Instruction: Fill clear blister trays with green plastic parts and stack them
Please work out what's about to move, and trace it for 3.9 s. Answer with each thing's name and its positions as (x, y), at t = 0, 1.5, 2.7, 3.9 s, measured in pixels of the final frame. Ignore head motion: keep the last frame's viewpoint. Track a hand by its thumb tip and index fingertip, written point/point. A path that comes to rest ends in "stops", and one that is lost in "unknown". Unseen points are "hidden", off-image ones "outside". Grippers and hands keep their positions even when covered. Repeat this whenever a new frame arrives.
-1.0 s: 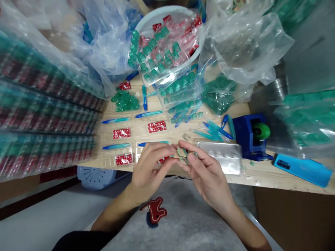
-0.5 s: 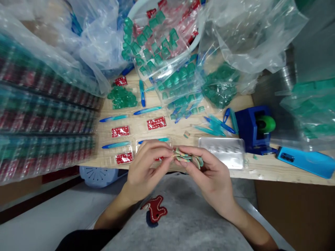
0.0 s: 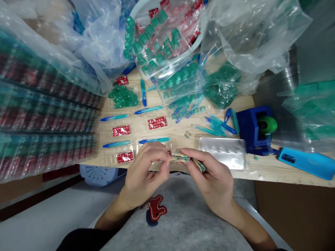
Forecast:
stack of small green and tan squares: (183, 158) (187, 165) (156, 158) (141, 154)
left hand: (164, 159)/(170, 159) (182, 170)/(190, 162) (148, 160)/(146, 155) (142, 155)/(142, 152)
right hand: (188, 158)/(180, 152) (189, 170)/(183, 134) (185, 153)/(180, 149) (189, 136)/(185, 137)

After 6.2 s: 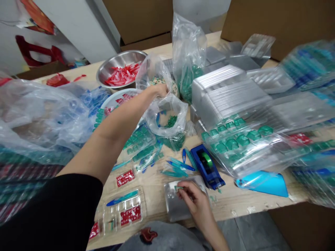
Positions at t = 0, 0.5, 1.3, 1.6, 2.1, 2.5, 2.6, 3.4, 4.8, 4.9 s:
stack of small green and tan squares: hidden (145, 93) (128, 213) (132, 213) (132, 215) (132, 211) (133, 210) (129, 208) (132, 212) (132, 214)
right hand: (180, 188)/(176, 188) (177, 186)/(177, 183) (138, 217)/(130, 214) (141, 218)/(137, 212) (140, 224)/(129, 225) (145, 215)/(129, 216) (146, 213)/(128, 213) (144, 216)/(123, 216) (142, 217)/(135, 213) (141, 217)/(135, 213)

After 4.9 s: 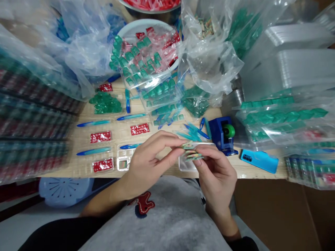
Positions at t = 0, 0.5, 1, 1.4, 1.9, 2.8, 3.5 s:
stack of small green and tan squares: (191, 152) (190, 152) (181, 156) (139, 130) (131, 130) (123, 143) (119, 133)
left hand: (181, 150)/(191, 145) (180, 151)/(190, 146) (176, 155)/(182, 152) (140, 134)/(142, 128) (132, 135)/(130, 132) (122, 159)/(121, 152) (96, 161)/(102, 157)
right hand: (194, 158)/(198, 152) (193, 157)/(198, 153) (187, 159)/(183, 155) (220, 47)/(223, 32) (171, 85)/(159, 72) (129, 143)/(127, 141) (122, 131)/(122, 134)

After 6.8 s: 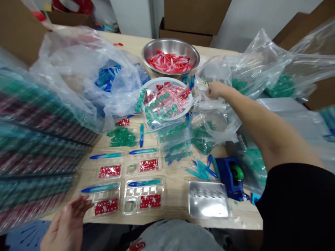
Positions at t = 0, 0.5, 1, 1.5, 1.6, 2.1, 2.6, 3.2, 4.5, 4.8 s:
bunch of small green and tan squares: hidden (224, 82) (193, 185) (199, 189) (199, 188) (199, 193) (196, 197) (194, 192) (152, 172) (144, 175)
left hand: (72, 203)/(79, 202) (137, 172)/(141, 167) (187, 194)/(182, 182) (190, 191)/(189, 185) (189, 191)/(190, 185) (187, 189)/(190, 185) (188, 195)/(195, 195) (186, 194)/(191, 192) (152, 173)/(149, 168) (143, 181)/(139, 177)
right hand: (199, 91)/(200, 88) (227, 81)/(228, 82) (200, 189)/(203, 182) (206, 189)/(213, 195) (205, 189)/(213, 196) (205, 199)/(210, 202) (199, 202)/(200, 211) (201, 196)/(202, 199) (245, 78)/(228, 86) (169, 154)/(156, 138)

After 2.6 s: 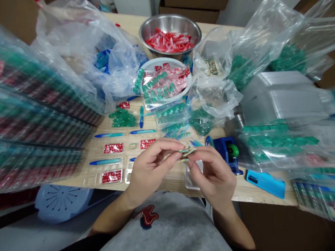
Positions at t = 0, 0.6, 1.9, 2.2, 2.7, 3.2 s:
bunch of small green and tan squares: (186, 153) (185, 151) (148, 138) (140, 139) (128, 167) (114, 172)
left hand: (179, 152)/(184, 149) (178, 154)/(182, 151) (147, 138)/(146, 136) (139, 144)/(135, 139) (121, 167)/(123, 165) (117, 173)/(116, 170)
right hand: (189, 161)/(187, 161) (192, 156)/(191, 155) (242, 35)/(225, 50) (161, 115)/(145, 92) (143, 170)/(115, 156) (126, 175)/(102, 164)

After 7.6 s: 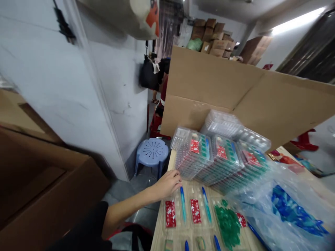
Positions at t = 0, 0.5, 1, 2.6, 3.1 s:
bunch of small green and tan squares: hidden hidden hidden (210, 239) (190, 218)
left hand: (181, 185)/(180, 183) (179, 187)/(178, 185) (189, 210)/(187, 207) (217, 248)/(205, 224) (194, 218)/(188, 205)

